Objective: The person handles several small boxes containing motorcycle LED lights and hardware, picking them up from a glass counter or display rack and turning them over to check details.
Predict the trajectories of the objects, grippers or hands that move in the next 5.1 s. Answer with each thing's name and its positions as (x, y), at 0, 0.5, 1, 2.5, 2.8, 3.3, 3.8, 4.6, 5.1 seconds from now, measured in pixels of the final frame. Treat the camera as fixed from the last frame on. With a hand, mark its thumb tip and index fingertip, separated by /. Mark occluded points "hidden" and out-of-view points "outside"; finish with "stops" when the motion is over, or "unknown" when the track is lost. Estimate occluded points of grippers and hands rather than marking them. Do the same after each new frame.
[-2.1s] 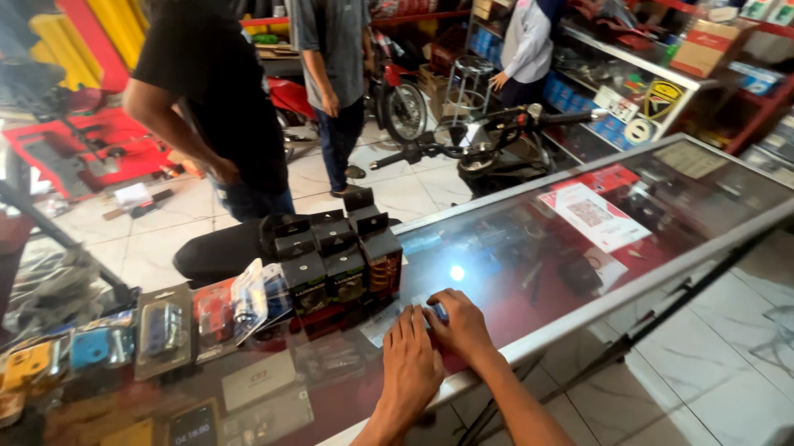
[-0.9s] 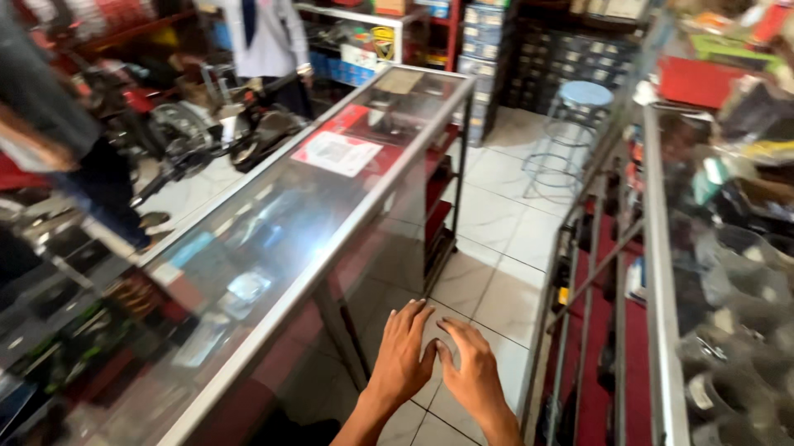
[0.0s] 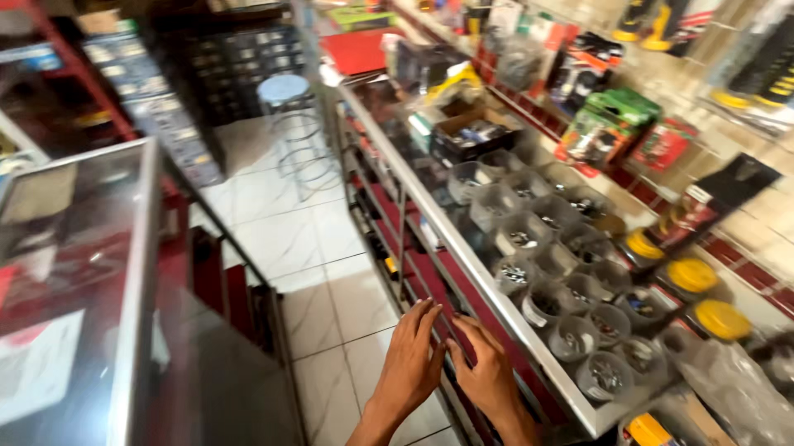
tall black box with yellow spring picture: (698, 208) (698, 208) (698, 208) (735, 187) (736, 189) (711, 208) (704, 220) (708, 218) (679, 229)
left hand: (444, 345)/(437, 307) (503, 326)/(512, 280) (598, 302)/(612, 251) (776, 152)/(762, 132) (769, 154)/(765, 138) (772, 156)/(770, 143) (775, 152)/(785, 147) (756, 155)/(777, 135) (690, 188)/(705, 176)
right hand: (450, 341)/(455, 315) (516, 325)/(526, 305) (609, 307)/(621, 287) (703, 210)/(778, 193) (703, 204)/(766, 185) (700, 211)/(755, 194) (705, 210)/(763, 197) (709, 206)/(767, 194) (687, 223)/(727, 208)

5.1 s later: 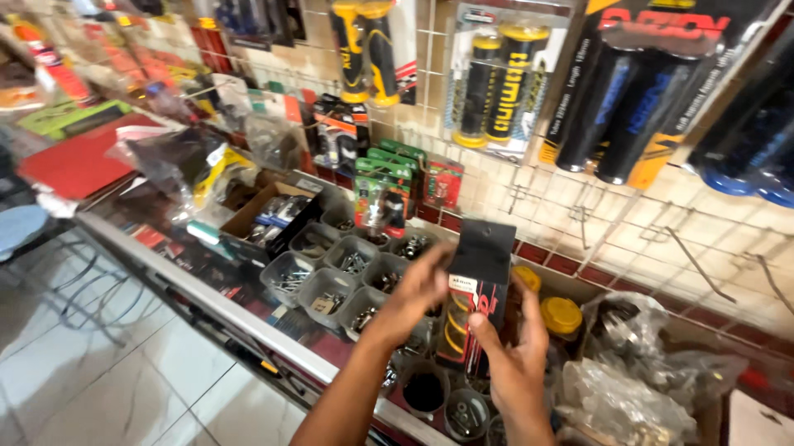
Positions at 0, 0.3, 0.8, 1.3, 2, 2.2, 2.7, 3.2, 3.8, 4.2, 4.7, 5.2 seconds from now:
tall black box with yellow spring picture: (475, 299) (436, 336) (341, 400) outside hidden hidden hidden hidden hidden hidden hidden hidden
left hand: (458, 282)/(468, 249) (440, 385)/(433, 331) (353, 420)/(345, 376) outside outside unknown
right hand: (475, 313)/(501, 271) (440, 350)/(459, 303) (371, 409)/(375, 349) outside outside outside unknown

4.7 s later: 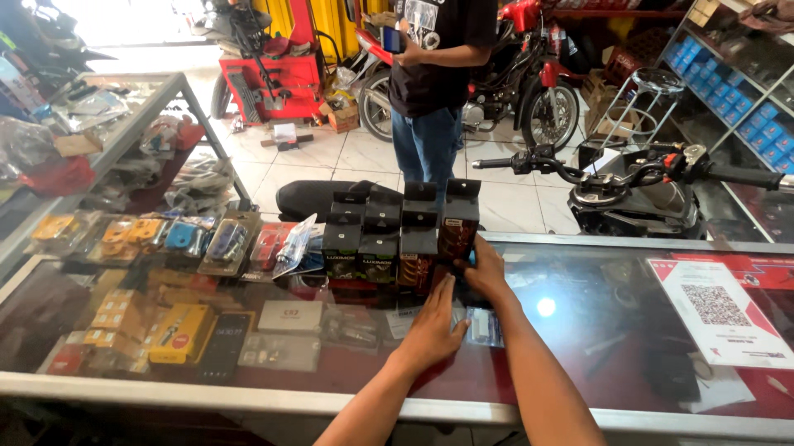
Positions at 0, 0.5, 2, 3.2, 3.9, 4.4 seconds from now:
tall black box with yellow spring picture: (459, 223) (449, 204) (449, 204) hidden hidden hidden
left hand: (467, 322)/(448, 277) (469, 323)/(453, 278) (544, 429)/(571, 382) unknown
right hand: (458, 262)/(466, 232) (454, 261)/(463, 233) (563, 420)/(585, 395) outside unknown

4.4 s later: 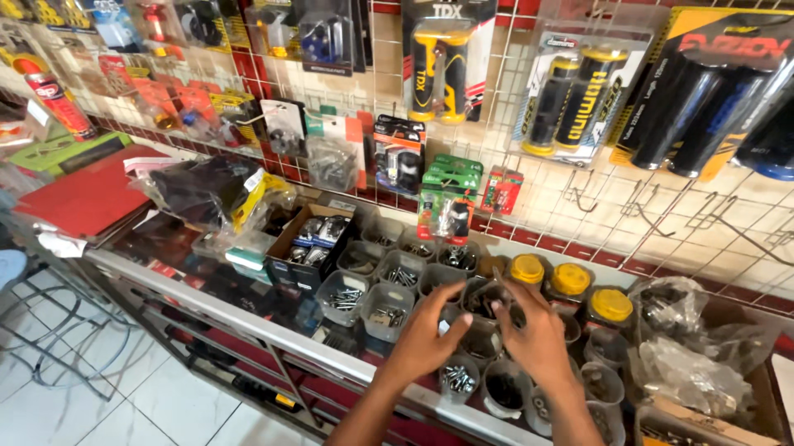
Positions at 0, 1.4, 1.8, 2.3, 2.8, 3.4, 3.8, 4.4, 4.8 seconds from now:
small red LED bulb blister pack: (501, 191) (507, 185) (503, 182) (494, 192) (492, 190) (494, 182) (485, 236) (438, 327) (387, 375)
left hand: (469, 317)/(461, 282) (493, 165)/(498, 161) (496, 162)/(491, 158) (496, 159)/(497, 163) (496, 161)/(498, 172) (494, 149)/(499, 152) (477, 238)/(470, 251) (426, 317)/(435, 331) (374, 379)/(384, 374)
right hand: (497, 305)/(503, 276) (502, 202)/(512, 179) (499, 195)/(498, 183) (501, 195)/(503, 181) (504, 196)/(500, 187) (504, 194)/(500, 183) (506, 246)/(496, 246) (452, 335)/(452, 334) (408, 375)/(400, 369)

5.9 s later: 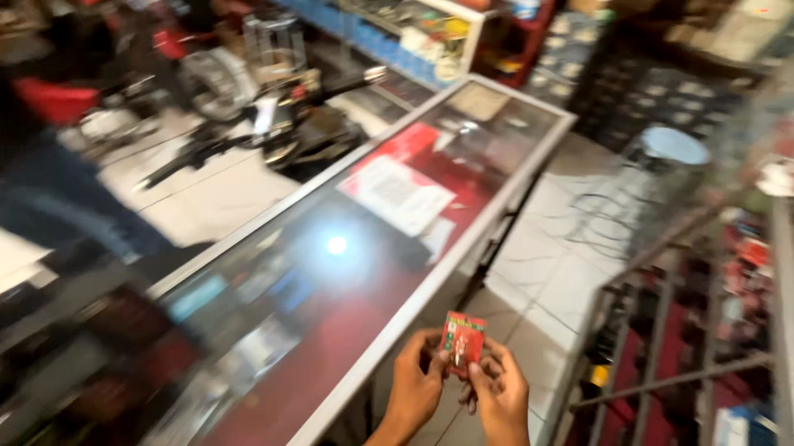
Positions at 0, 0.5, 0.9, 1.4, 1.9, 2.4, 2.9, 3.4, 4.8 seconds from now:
small red LED bulb blister pack: (462, 344) (386, 394) (332, 347) (295, 331) (291, 334) (283, 339) (277, 296) (277, 296) hidden
left hand: (445, 352)/(445, 334) (374, 374)/(360, 350) (337, 365)/(302, 339) (318, 350)/(280, 328) (321, 351)/(282, 328) (320, 352)/(281, 329) (356, 347)/(325, 307) (482, 335)/(475, 292) outside
right hand: (472, 363)/(479, 337) (393, 366)/(386, 330) (335, 336)/(318, 318) (285, 331)/(281, 310) (286, 322)/(279, 307) (287, 323)/(281, 309) (339, 320)/(327, 301) (493, 321)/(495, 294) outside

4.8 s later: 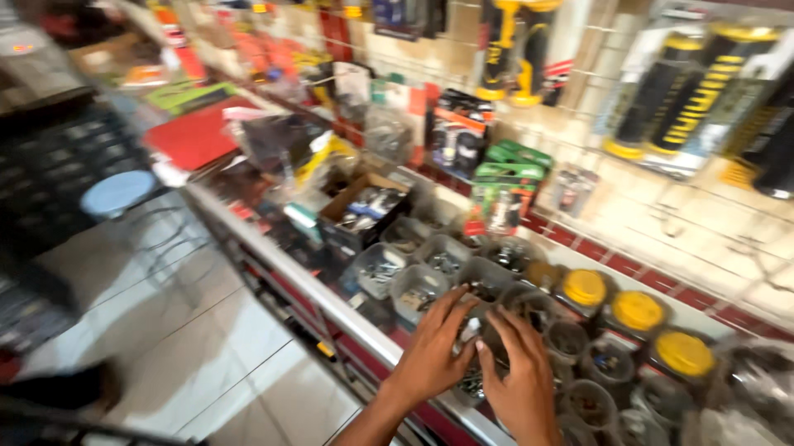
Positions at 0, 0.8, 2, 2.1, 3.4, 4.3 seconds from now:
small grey-white LED bulb blister pack: (571, 190) (577, 191) (572, 206) (576, 202) (519, 266) outside
left hand: (474, 344)/(475, 300) (569, 170)/(562, 162) (591, 169)/(594, 169) (591, 169)/(600, 175) (515, 273)/(519, 269) outside/(278, 426)
right hand: (483, 346)/(492, 313) (571, 217)/(601, 194) (589, 209)/(581, 200) (594, 205)/(584, 195) (535, 280)/(529, 269) (348, 439)/(336, 398)

